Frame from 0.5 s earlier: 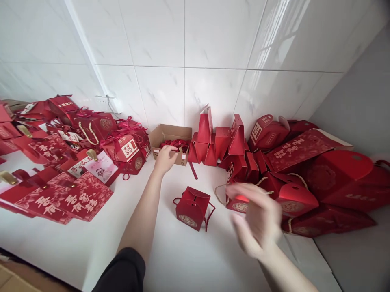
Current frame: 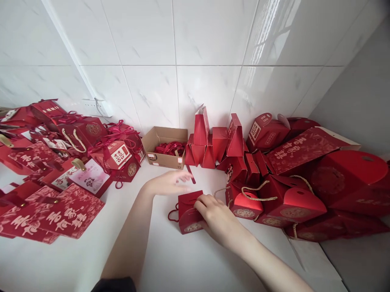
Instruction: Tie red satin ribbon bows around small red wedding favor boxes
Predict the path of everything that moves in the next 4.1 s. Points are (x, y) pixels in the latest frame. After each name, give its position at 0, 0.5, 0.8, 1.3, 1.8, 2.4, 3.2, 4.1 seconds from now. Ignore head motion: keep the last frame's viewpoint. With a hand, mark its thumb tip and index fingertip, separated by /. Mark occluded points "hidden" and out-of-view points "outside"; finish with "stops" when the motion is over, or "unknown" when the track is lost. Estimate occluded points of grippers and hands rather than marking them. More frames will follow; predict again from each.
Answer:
small red favor box with cord handles: (191, 213) (190, 206) (192, 210) (193, 214) (193, 220) (192, 215) (189, 215) (194, 224)
red satin ribbon: hidden hidden hidden hidden hidden hidden (165, 134) (197, 205)
left hand: (190, 188)/(194, 179) (190, 208)/(191, 202) (187, 206)/(195, 197) (192, 195)/(189, 204) (203, 202)/(202, 200) (177, 180)/(181, 175) (165, 128)/(165, 132) (201, 200)/(192, 208)
right hand: (206, 217)/(198, 212) (190, 229)/(193, 227) (196, 225)/(202, 220) (209, 221)/(203, 217) (201, 230)/(199, 225) (197, 218)/(193, 199) (195, 220)/(192, 200) (198, 191)/(205, 212)

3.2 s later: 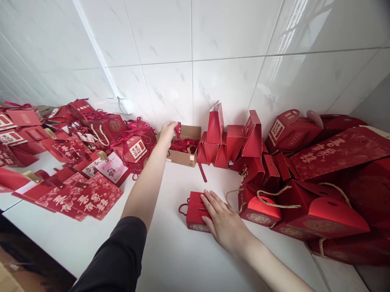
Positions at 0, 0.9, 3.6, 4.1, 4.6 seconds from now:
red satin ribbon: (178, 130) (206, 203) hidden hidden (247, 230)
large brown cardboard carton: (9, 277) hidden hidden outside (34, 246)
left hand: (178, 124)/(178, 128) (211, 198)/(201, 205) unknown
right hand: (204, 217)/(202, 197) (209, 188)/(214, 210) unknown

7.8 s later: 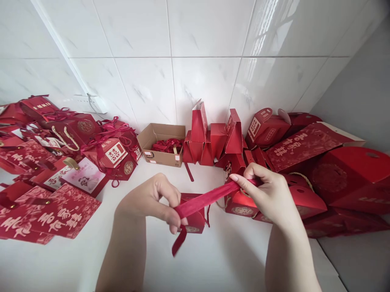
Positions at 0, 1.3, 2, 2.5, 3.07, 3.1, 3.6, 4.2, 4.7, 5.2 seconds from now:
red satin ribbon: (206, 199) (199, 191) (206, 191) (204, 200) (203, 198) (203, 198) (206, 198) (200, 184) (187, 175) (194, 195)
left hand: (183, 229)/(182, 229) (199, 172)/(209, 166) (202, 180)/(210, 177) (205, 189)/(207, 193) (205, 187)/(197, 201) (206, 187)/(195, 201) (212, 197)/(194, 210) (205, 184)/(193, 193) (195, 162)/(184, 178) (201, 172)/(198, 174)
right hand: (234, 178)/(253, 188) (219, 184)/(213, 188) (202, 201)/(195, 206) (199, 219)/(188, 221) (199, 215)/(192, 221) (199, 215)/(193, 222) (218, 188)/(211, 190) (200, 213)/(186, 210) (160, 276)/(162, 266) (204, 178)/(195, 191)

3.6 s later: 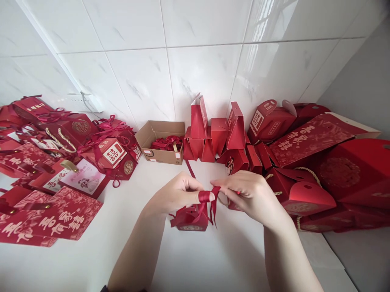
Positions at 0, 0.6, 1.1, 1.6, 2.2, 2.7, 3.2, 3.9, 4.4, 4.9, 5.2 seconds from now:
red satin ribbon: (208, 199) (201, 185) (188, 176) (196, 197) (179, 205) (235, 233) (206, 209) (213, 221) (236, 209) (230, 197) (226, 191)
left hand: (215, 198)/(196, 212) (207, 183)/(195, 194) (195, 161)/(185, 178) (203, 172)/(199, 174) (114, 156)/(127, 165) (209, 201)/(220, 205) (211, 221)/(211, 228) (199, 250)/(196, 257) (171, 226)/(168, 231) (182, 217)/(187, 201) (204, 215)/(201, 195)
right hand: (220, 188)/(214, 189) (203, 217)/(188, 214) (163, 285)/(165, 273) (206, 178)/(197, 191) (257, 225)/(261, 236) (262, 240)/(265, 250) (211, 203)/(219, 211) (229, 203)/(245, 209) (301, 191)/(307, 207) unknown

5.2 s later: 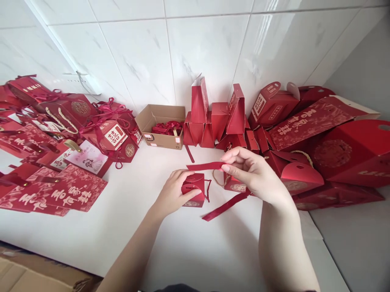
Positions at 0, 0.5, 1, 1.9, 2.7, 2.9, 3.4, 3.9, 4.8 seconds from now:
red satin ribbon: (219, 166) (220, 179) (209, 179) (224, 187) (213, 195) (213, 194) (209, 192) (208, 191) (206, 200)
left hand: (199, 191)/(197, 174) (192, 178)/(201, 159) (198, 189)/(194, 193) (177, 187)/(178, 174) (172, 187)/(173, 182) (180, 192)/(184, 187) (188, 194)/(194, 187) (190, 195)/(196, 188) (177, 188)/(176, 176)
right hand: (226, 165)/(224, 163) (223, 180)/(217, 185) (212, 176)/(206, 177) (209, 172)/(214, 183) (207, 185)/(213, 196) (210, 183)/(218, 195) (209, 184)/(215, 198) (207, 184)/(214, 196) (190, 182)/(194, 191)

